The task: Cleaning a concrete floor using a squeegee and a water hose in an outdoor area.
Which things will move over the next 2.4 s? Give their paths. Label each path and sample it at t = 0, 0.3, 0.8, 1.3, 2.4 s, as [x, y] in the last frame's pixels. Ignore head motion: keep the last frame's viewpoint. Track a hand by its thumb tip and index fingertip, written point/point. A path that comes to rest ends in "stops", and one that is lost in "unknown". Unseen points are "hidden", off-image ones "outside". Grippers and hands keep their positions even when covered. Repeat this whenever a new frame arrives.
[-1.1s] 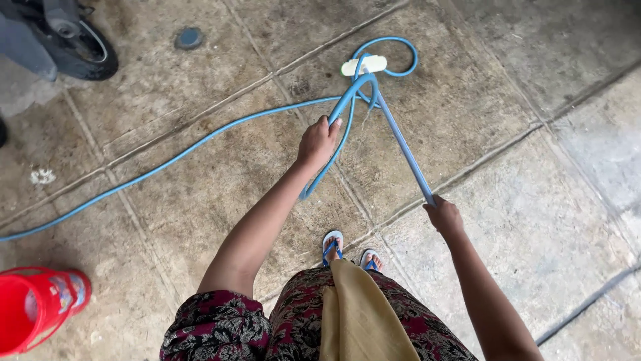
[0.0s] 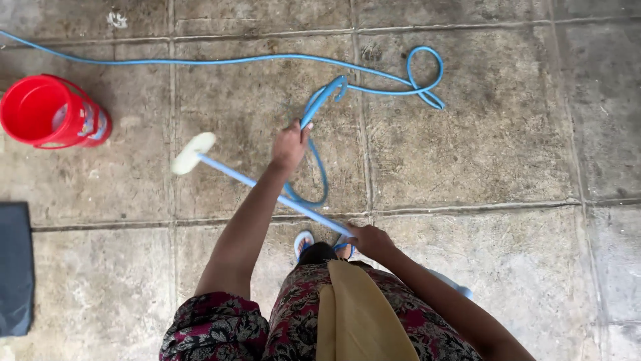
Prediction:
blue water hose: [314, 106] [322, 121] [337, 114] [337, 89] [363, 144]
blue-handled squeegee with white head: [295, 206] [339, 215] [370, 204] [438, 222] [434, 202]
left hand: [313, 126]/[302, 127] [321, 143]/[314, 144] [332, 134]/[330, 135] [327, 104]/[317, 101] [356, 164]/[351, 159]
right hand: [345, 240]/[345, 226] [367, 247]/[368, 234] [392, 218]/[397, 212] [460, 231]/[470, 231] [452, 229]/[456, 226]

